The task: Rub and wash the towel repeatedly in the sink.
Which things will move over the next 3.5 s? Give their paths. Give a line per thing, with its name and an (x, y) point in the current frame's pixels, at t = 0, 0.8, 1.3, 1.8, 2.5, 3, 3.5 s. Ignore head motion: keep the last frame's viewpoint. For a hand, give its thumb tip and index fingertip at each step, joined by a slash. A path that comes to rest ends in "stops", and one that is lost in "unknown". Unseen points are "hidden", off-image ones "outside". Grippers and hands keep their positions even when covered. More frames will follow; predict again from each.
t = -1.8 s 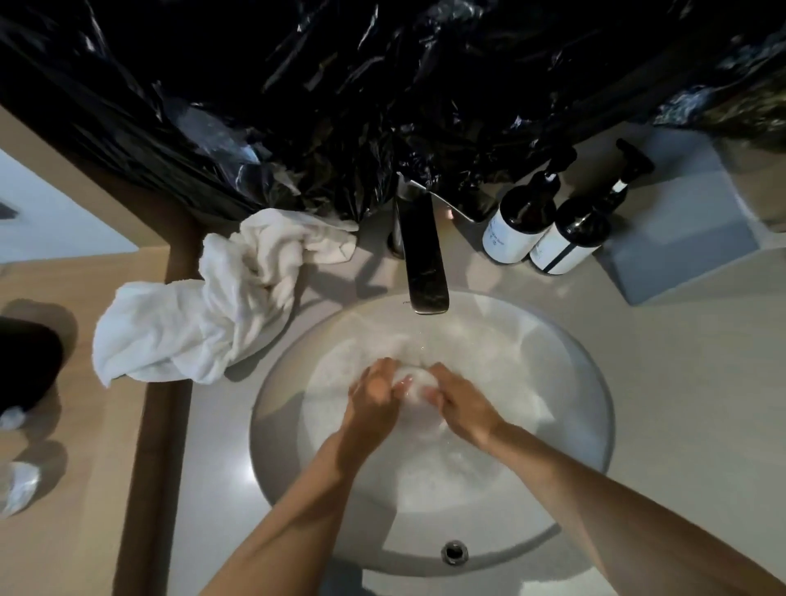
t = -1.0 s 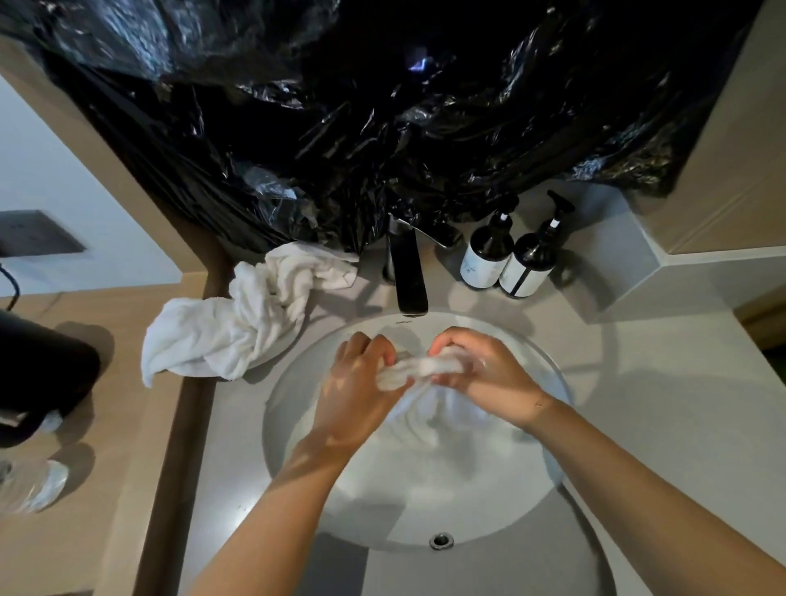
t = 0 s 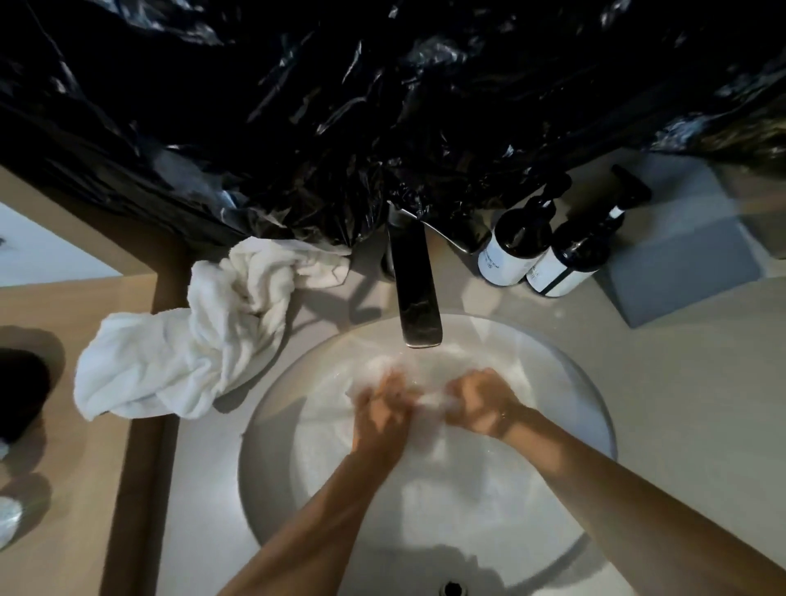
wet white towel: (431, 408) (497, 497) (427, 431) (428, 419) (438, 437) (432, 426) (430, 429)
left hand: (411, 394)/(413, 381) (514, 375)/(459, 418) (424, 440)/(413, 454) (413, 378)/(400, 402) (410, 373)/(433, 396) (414, 394)/(422, 422) (406, 402)/(412, 410)
right hand: (435, 406)/(442, 399) (534, 410)/(582, 411) (429, 441)/(435, 431) (432, 397)/(440, 414) (429, 375)/(418, 394) (426, 410)/(458, 431) (449, 404)/(444, 410)

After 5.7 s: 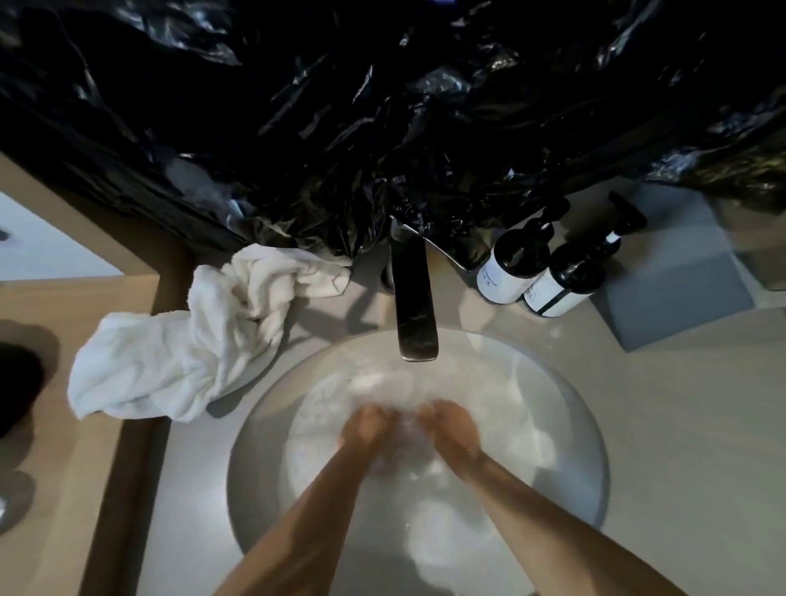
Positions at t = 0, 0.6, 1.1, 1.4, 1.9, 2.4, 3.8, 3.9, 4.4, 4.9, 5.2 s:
wet white towel: (411, 436) (443, 498) (429, 493) (415, 491) (406, 457) (405, 439) (500, 493) (506, 490) (419, 433) (414, 436) (433, 428)
left hand: (399, 413)/(396, 425) (417, 405)/(441, 429) (395, 412)/(421, 438) (393, 412)/(398, 452) (401, 484)/(384, 440) (413, 444)/(383, 429) (464, 422)/(479, 451) (476, 411)/(496, 423) (415, 430)/(390, 444) (373, 391)/(394, 407) (457, 431)/(433, 442)
right hand: (418, 406)/(417, 427) (428, 399)/(415, 431) (412, 396)/(400, 436) (426, 403)/(428, 455) (415, 485)/(417, 431) (417, 463)/(433, 464) (590, 391)/(610, 363) (566, 412)/(555, 334) (424, 435)/(439, 442) (437, 429)/(432, 432) (459, 397)/(446, 415)

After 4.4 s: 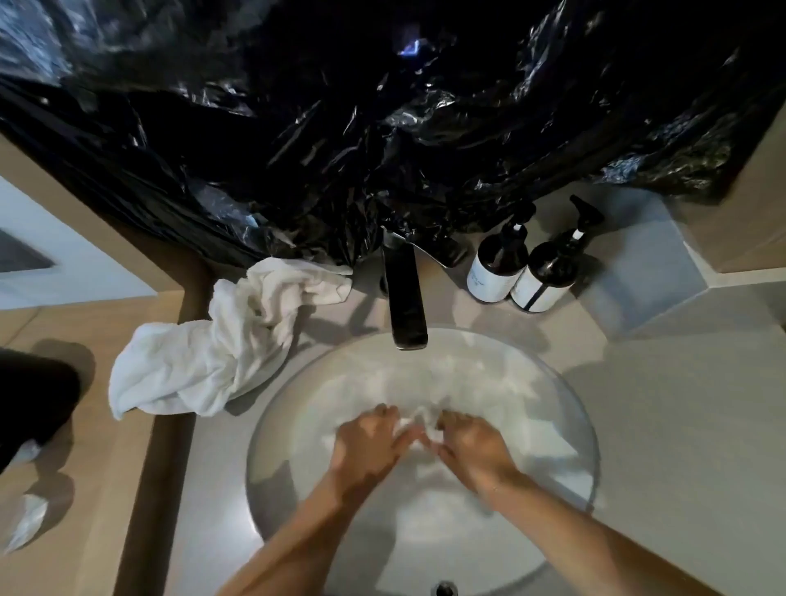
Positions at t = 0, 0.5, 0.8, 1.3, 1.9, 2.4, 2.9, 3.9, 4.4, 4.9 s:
wet white towel: (421, 428) (419, 433) (433, 422) (423, 439) (413, 445) (413, 437) (419, 442) (419, 470) (408, 437) (418, 446)
left hand: (417, 425)/(395, 440) (378, 392)/(398, 405) (455, 421)/(435, 435) (411, 397)/(430, 428) (394, 407)/(411, 420) (392, 406)/(395, 420) (400, 412)/(401, 426) (390, 403)/(410, 418) (375, 392)/(397, 414) (403, 424)/(396, 423)
right hand: (426, 428)/(440, 435) (440, 427)/(437, 431) (457, 392)/(446, 410) (420, 395)/(408, 424) (408, 399)/(400, 422) (425, 413)/(434, 413) (427, 406)/(434, 420) (404, 400)/(395, 432) (417, 405)/(421, 439) (425, 430)/(418, 437)

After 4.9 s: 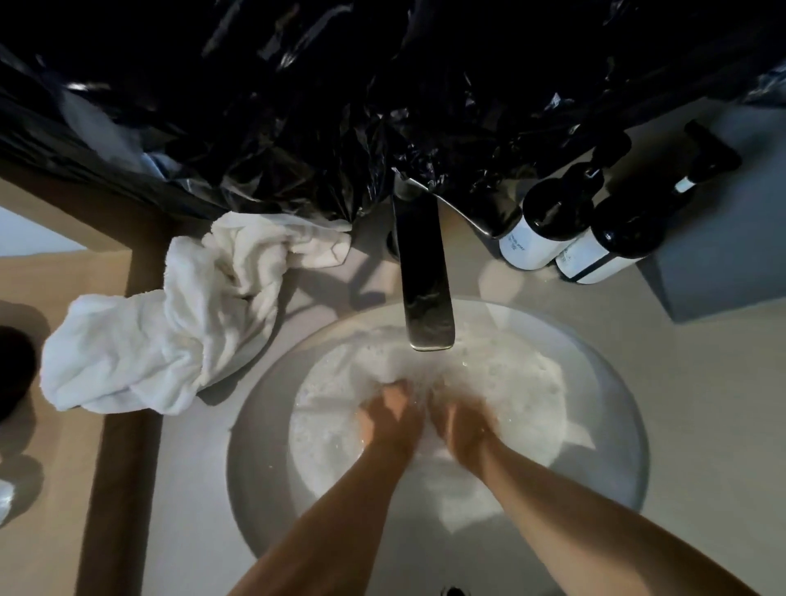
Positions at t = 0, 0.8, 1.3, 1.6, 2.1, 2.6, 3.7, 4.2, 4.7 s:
wet white towel: (426, 424) (409, 450) (413, 456) (412, 446) (427, 428) (428, 429) (449, 443) (431, 433) (434, 418)
left hand: (410, 400)/(402, 396) (389, 380)/(414, 414) (391, 382)/(416, 408) (386, 375)/(405, 407) (413, 425)/(415, 391) (404, 391)/(409, 400) (428, 419)/(419, 403) (444, 453)/(415, 380) (419, 397)/(407, 372)
right hand: (435, 407)/(427, 415) (408, 383)/(394, 422) (403, 379)/(390, 415) (411, 387)/(402, 427) (433, 438)/(432, 396) (434, 410)/(432, 394) (453, 424)/(467, 410) (428, 461)/(431, 384) (447, 439)/(440, 388)

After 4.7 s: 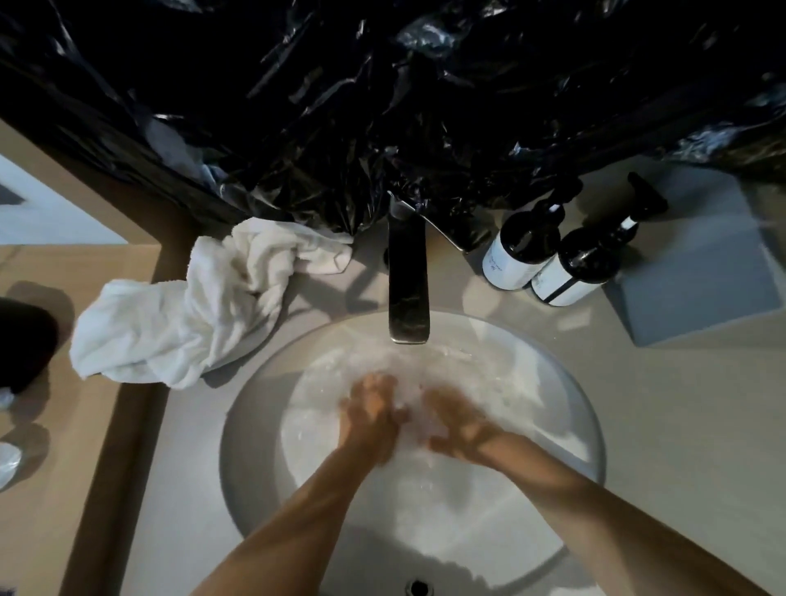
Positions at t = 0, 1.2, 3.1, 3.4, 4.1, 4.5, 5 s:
wet white towel: (415, 424) (414, 434) (410, 436) (410, 434) (407, 495) (399, 497) (405, 486)
left hand: (403, 402)/(394, 379) (405, 423)/(391, 386) (405, 414)/(400, 403) (406, 379)/(396, 387) (409, 440)/(377, 476) (401, 446)/(385, 476) (398, 431)/(379, 450)
right hand: (426, 444)/(424, 397) (421, 443)/(428, 404) (406, 457)/(418, 396) (420, 410)/(417, 390) (415, 432)/(404, 424) (406, 424)/(398, 401) (411, 405)/(405, 392)

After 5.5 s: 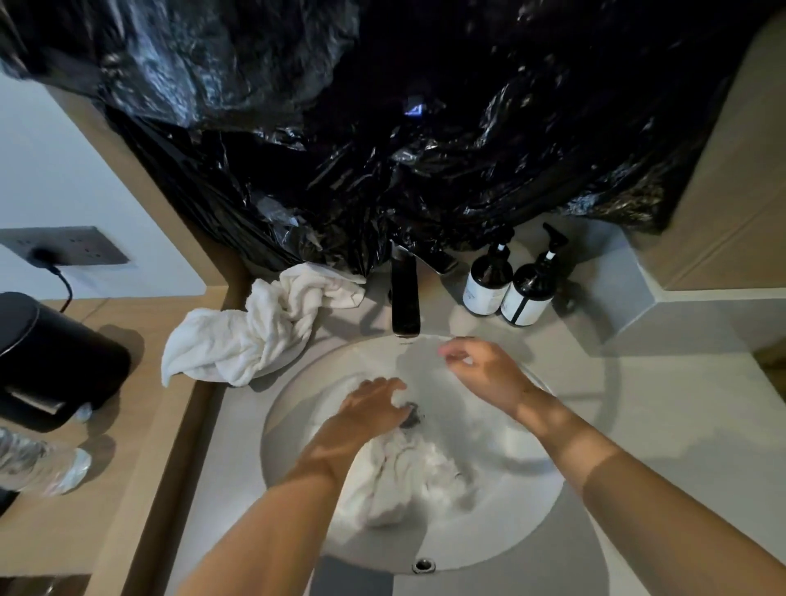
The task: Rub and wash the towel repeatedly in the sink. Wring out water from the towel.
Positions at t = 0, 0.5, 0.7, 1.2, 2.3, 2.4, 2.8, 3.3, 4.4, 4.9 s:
wet white towel: (399, 477) (399, 477) (399, 477) (399, 477) (401, 401) (395, 395) (385, 395) (373, 376) (396, 397) (421, 419)
dark metal faucet handle: (432, 257) (428, 254) (416, 250) (403, 253) stops
left hand: (408, 403)/(404, 383) (412, 383)/(411, 361) (405, 387)/(406, 365) (391, 409)/(390, 391) (367, 382)/(369, 407) (362, 382)/(367, 375) (349, 343)/(368, 352) (340, 333)/(372, 329) (396, 377)/(408, 382) (412, 372)/(395, 394)
right hand: (443, 355)/(437, 352) (446, 263)/(440, 283) (440, 251)/(426, 263) (427, 400)/(425, 393) (407, 359)/(414, 358) (402, 358)/(410, 355) (421, 356)/(412, 347) (351, 438)/(370, 367) (417, 396)/(401, 390) (446, 435)/(435, 414)

